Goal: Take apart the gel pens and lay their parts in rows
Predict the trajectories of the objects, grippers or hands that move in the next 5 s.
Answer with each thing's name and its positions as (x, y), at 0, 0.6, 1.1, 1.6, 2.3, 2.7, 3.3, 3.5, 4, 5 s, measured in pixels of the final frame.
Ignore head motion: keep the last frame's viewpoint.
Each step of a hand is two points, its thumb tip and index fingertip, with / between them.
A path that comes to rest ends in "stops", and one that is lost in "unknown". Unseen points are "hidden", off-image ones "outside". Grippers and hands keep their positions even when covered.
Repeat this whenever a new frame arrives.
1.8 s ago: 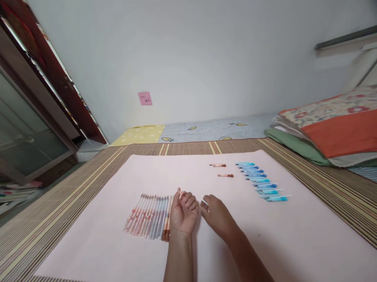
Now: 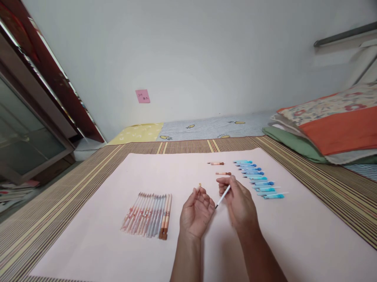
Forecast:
white pen refill: (223, 196) (208, 190) (210, 189) (224, 180) (216, 184) (216, 184) (215, 184) (215, 184) (215, 185) (206, 188)
cream pen front section: (199, 187) (200, 190) (202, 189) (218, 179) (211, 181) (211, 181) (210, 182) (210, 182) (210, 183) (201, 186)
left hand: (196, 189)/(198, 186) (201, 189)/(203, 187) (201, 191)/(204, 189) (157, 187)/(172, 170) (152, 187)/(169, 167) (155, 189)/(166, 173) (152, 187)/(169, 170) (151, 187)/(170, 168) (154, 187)/(171, 170) (198, 184)/(196, 187)
right hand: (232, 175)/(218, 181) (215, 181)/(208, 181) (207, 184)/(205, 181) (230, 176)/(227, 175) (222, 178)/(220, 177) (221, 178)/(219, 176) (221, 178)/(219, 176) (221, 179)/(219, 176) (221, 178)/(220, 176) (208, 183)/(206, 181)

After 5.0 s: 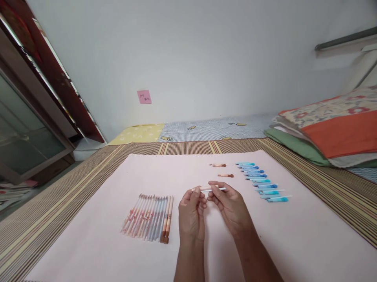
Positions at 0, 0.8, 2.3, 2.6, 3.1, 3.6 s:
white pen refill: (210, 190) (203, 197) (216, 169) stops
cream pen front section: (204, 188) (202, 194) (217, 167) stops
peach pen barrel with brown bear top: (226, 175) (226, 175) (226, 175) (226, 175) (223, 174) (221, 169)
left hand: (201, 186)/(199, 189) (197, 191)/(197, 195) (197, 196)/(200, 195) stops
right hand: (211, 185)/(209, 183) (208, 194)/(204, 199) (220, 167)/(218, 168) (220, 166)/(219, 167) (229, 175)/(228, 176) (227, 169)/(225, 171)

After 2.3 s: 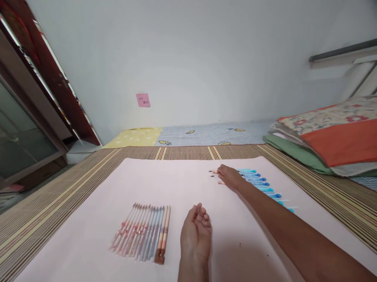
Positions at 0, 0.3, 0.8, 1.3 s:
right hand: (220, 174)/(218, 175) (221, 172)/(219, 174) (231, 182)/(229, 184) (227, 176)/(226, 178)

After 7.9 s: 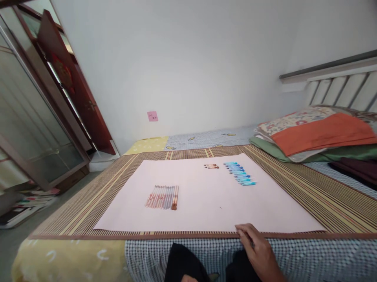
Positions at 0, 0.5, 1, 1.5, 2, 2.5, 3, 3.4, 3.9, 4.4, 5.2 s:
peach pen barrel with brown bear top: (176, 201) (176, 201) (176, 201) hidden hidden hidden hidden (185, 200) (205, 187) (214, 188) (216, 186)
cream pen front section: (177, 190) (177, 190) (177, 190) (177, 190) (177, 190) (180, 190) (183, 192) (186, 192) (191, 183) (197, 186) (201, 188)
peach gel pen with brown bear top: (174, 197) (174, 197) (174, 197) hidden hidden hidden (178, 189) (180, 188) (179, 195) stops

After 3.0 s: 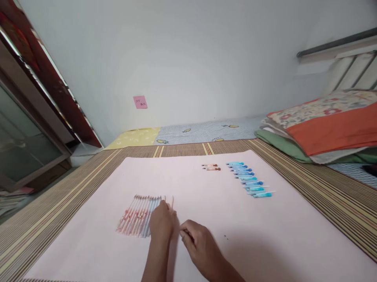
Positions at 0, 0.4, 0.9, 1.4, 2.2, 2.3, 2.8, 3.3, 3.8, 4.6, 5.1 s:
peach pen barrel with brown bear top: hidden (175, 216) (202, 203) (215, 207) (218, 203) (219, 203) (223, 202) (224, 202) (224, 202) (229, 200) (210, 203)
white pen refill: hidden hidden hidden hidden hidden hidden hidden hidden (206, 204) (206, 201) (198, 192)
cream pen front section: (173, 202) (177, 204) (183, 197) (191, 203) (196, 206) (197, 206) (198, 205) (199, 203) (196, 203) (195, 205) (192, 199)
peach gel pen with brown bear top: (166, 200) (168, 200) (165, 217) stops
left hand: (170, 211)/(169, 210) (174, 210)/(174, 214) (188, 199)/(188, 198) (197, 204)/(196, 201) (203, 207)/(203, 203) (204, 207)/(203, 203) (202, 203)/(201, 199) (202, 203)/(200, 201) (201, 202)/(198, 202) (195, 196)/(194, 208) (187, 196)/(191, 200)
right hand: (184, 232)/(182, 238) (186, 229)/(183, 235) (204, 204)/(200, 201) (204, 204)/(203, 208) (209, 201)/(208, 206) (210, 201)/(210, 207) (211, 201)/(211, 205) (213, 200)/(212, 205) (213, 200)/(212, 204) (223, 196)/(220, 197) (207, 201)/(202, 204)

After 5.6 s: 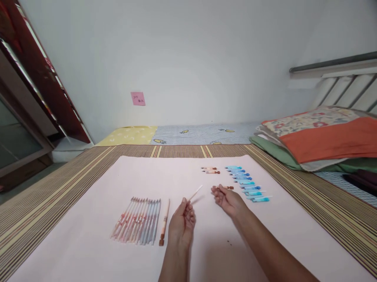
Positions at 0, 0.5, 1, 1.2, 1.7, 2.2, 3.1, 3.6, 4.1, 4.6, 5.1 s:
peach pen barrel with brown bear top: (224, 188) (220, 183) stops
white pen refill: (196, 193) (195, 194) (202, 196) (203, 196) (212, 196) (204, 199) (201, 205) (201, 203) (217, 177) (211, 177) (211, 176)
cream pen front section: (190, 200) (190, 199) (195, 200) (194, 201) (195, 199) (197, 201) (197, 203) (198, 200) (217, 176) (212, 174) (211, 174)
left hand: (185, 199)/(189, 202) (185, 199)/(188, 202) (189, 200)/(188, 204) (189, 201)/(189, 204) (188, 200)/(191, 202) (193, 202)/(193, 202) (203, 203)/(200, 202) (193, 197)/(196, 199) (184, 202)/(187, 200) stops
right hand: (217, 186)/(216, 187) (214, 184)/(212, 186) (203, 190)/(202, 193) (211, 188)/(209, 190) (217, 189)/(215, 190) (205, 194)/(204, 193) (205, 200)/(200, 203) (203, 202)/(199, 203) (220, 178)/(217, 177) (215, 175)/(210, 175) (213, 175)/(211, 176)

